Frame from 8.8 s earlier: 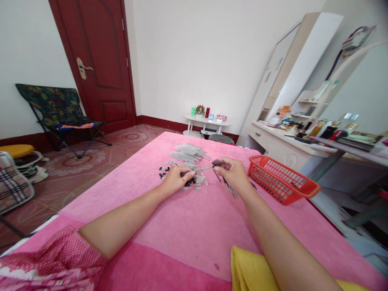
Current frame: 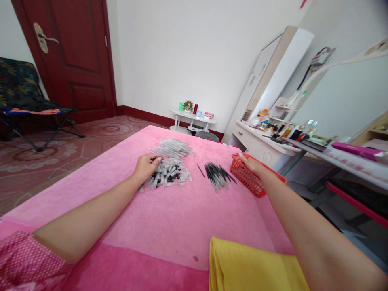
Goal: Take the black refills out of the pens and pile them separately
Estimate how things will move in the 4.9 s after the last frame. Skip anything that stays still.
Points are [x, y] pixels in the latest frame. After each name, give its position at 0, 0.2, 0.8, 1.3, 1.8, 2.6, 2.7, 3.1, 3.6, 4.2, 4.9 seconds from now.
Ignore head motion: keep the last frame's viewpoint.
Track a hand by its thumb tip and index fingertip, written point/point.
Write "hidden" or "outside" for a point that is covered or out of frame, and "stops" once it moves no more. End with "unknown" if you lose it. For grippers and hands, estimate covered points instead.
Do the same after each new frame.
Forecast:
translucent gray pen barrel: hidden hidden hidden hidden hidden [157, 152] [159, 153] [162, 156] [166, 159] [159, 138] [161, 144]
black pen refill: [201, 171] [201, 171] [201, 171] [201, 171] [200, 170] [189, 162] [186, 164] [186, 163] [185, 165] hidden hidden
left hand: [161, 159]/[163, 159] [160, 158]/[163, 159] [158, 156]/[161, 156] [143, 152]/[148, 146] [150, 153]/[154, 150] [154, 154]/[158, 154] [156, 155]/[160, 154] [159, 156]/[163, 156] [162, 157]/[166, 157] [161, 145]/[163, 143] [162, 149]/[164, 146]

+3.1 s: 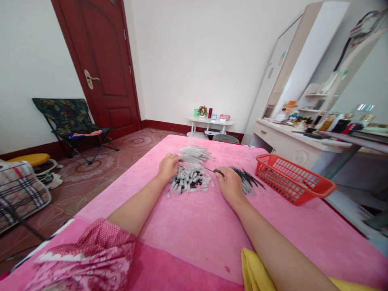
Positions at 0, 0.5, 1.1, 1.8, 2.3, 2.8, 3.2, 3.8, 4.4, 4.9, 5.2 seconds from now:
translucent gray pen barrel: [183, 162] [187, 165] [179, 146] [182, 151] [188, 163] [199, 167] [200, 167] [201, 170] stops
small clear pen tip: hidden hidden hidden hidden [200, 181] [216, 168] stops
left hand: [181, 163]/[184, 162] [184, 164]/[187, 163] [182, 153]/[183, 151] [183, 156]/[184, 153] [189, 162]/[192, 160] [197, 170]/[200, 168] [197, 171]/[200, 169] stops
right hand: [218, 174]/[214, 172] [216, 174]/[213, 173] [209, 172]/[207, 170] [196, 186]/[194, 186] [202, 183]/[198, 182] [218, 168]/[217, 167] [215, 170]/[214, 167] [216, 170]/[216, 178] stops

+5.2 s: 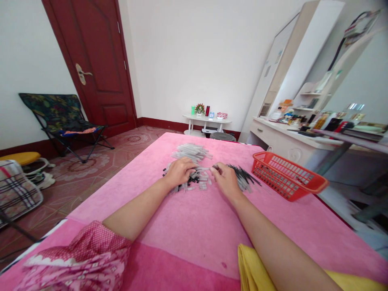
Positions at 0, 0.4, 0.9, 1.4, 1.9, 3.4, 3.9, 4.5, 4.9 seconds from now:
translucent gray pen barrel: [198, 168] [200, 168] [214, 168] [223, 170] [219, 170] [227, 151] [223, 153] [216, 168] [210, 165]
translucent pen cap: hidden hidden hidden hidden hidden [200, 160] [205, 158] [217, 186] [210, 182]
left hand: [194, 170]/[198, 169] [194, 169]/[198, 168] [181, 153]/[180, 157] [169, 161]/[172, 159] [170, 167]/[171, 164] [201, 159]/[201, 158] [200, 159]/[201, 159] [221, 185]/[216, 199] [215, 183]/[210, 196]
right hand: [212, 168]/[213, 174] [211, 166]/[213, 179] [217, 163]/[219, 166] [223, 159]/[225, 162] [218, 167]/[219, 170] [231, 147]/[228, 148] [223, 151]/[223, 150] [215, 160]/[216, 165] [209, 161]/[209, 166]

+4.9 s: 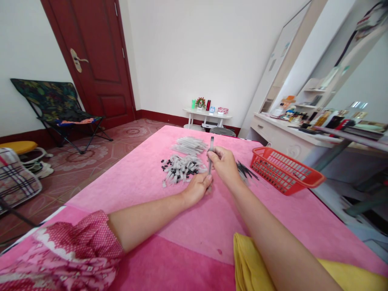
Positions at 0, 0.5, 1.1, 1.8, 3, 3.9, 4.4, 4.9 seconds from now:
translucent gray pen barrel: [210, 157] [227, 137] hidden hidden hidden hidden hidden hidden
translucent gray pen barrel: hidden hidden hidden hidden [183, 152] [185, 155] [194, 159] [174, 143]
left hand: [214, 175]/[209, 187] [215, 172]/[219, 178] [211, 167]/[214, 173] [175, 148]/[179, 149] [183, 152]/[182, 153] [179, 154]/[179, 158] [190, 159]/[188, 160] [181, 141]/[182, 152]
right hand: [209, 153]/[209, 158] [229, 148]/[226, 147] [250, 155]/[248, 153] [226, 171]/[229, 171] [218, 160]/[214, 160] [217, 159]/[214, 160] [214, 158]/[212, 157] [195, 174]/[191, 173]

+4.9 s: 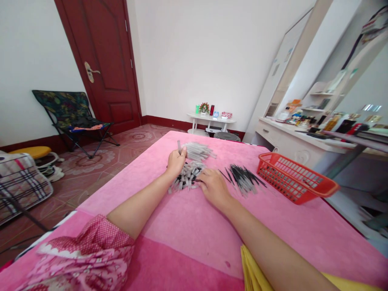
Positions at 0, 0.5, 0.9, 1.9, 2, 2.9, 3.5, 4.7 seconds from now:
translucent gray pen barrel: [179, 150] [185, 155] [195, 164] [199, 168] stops
small clear pen tip: hidden hidden [201, 179] [209, 169] stops
left hand: [186, 147]/[187, 159] [190, 152]/[190, 162] [195, 162]/[192, 164] [194, 169]/[192, 170] stops
right hand: [200, 181]/[196, 180] [194, 183]/[194, 182] [202, 179]/[199, 176] [211, 170]/[209, 168] [211, 170]/[209, 168] [208, 170]/[209, 171] [208, 170]/[209, 172] [208, 171]/[211, 174]

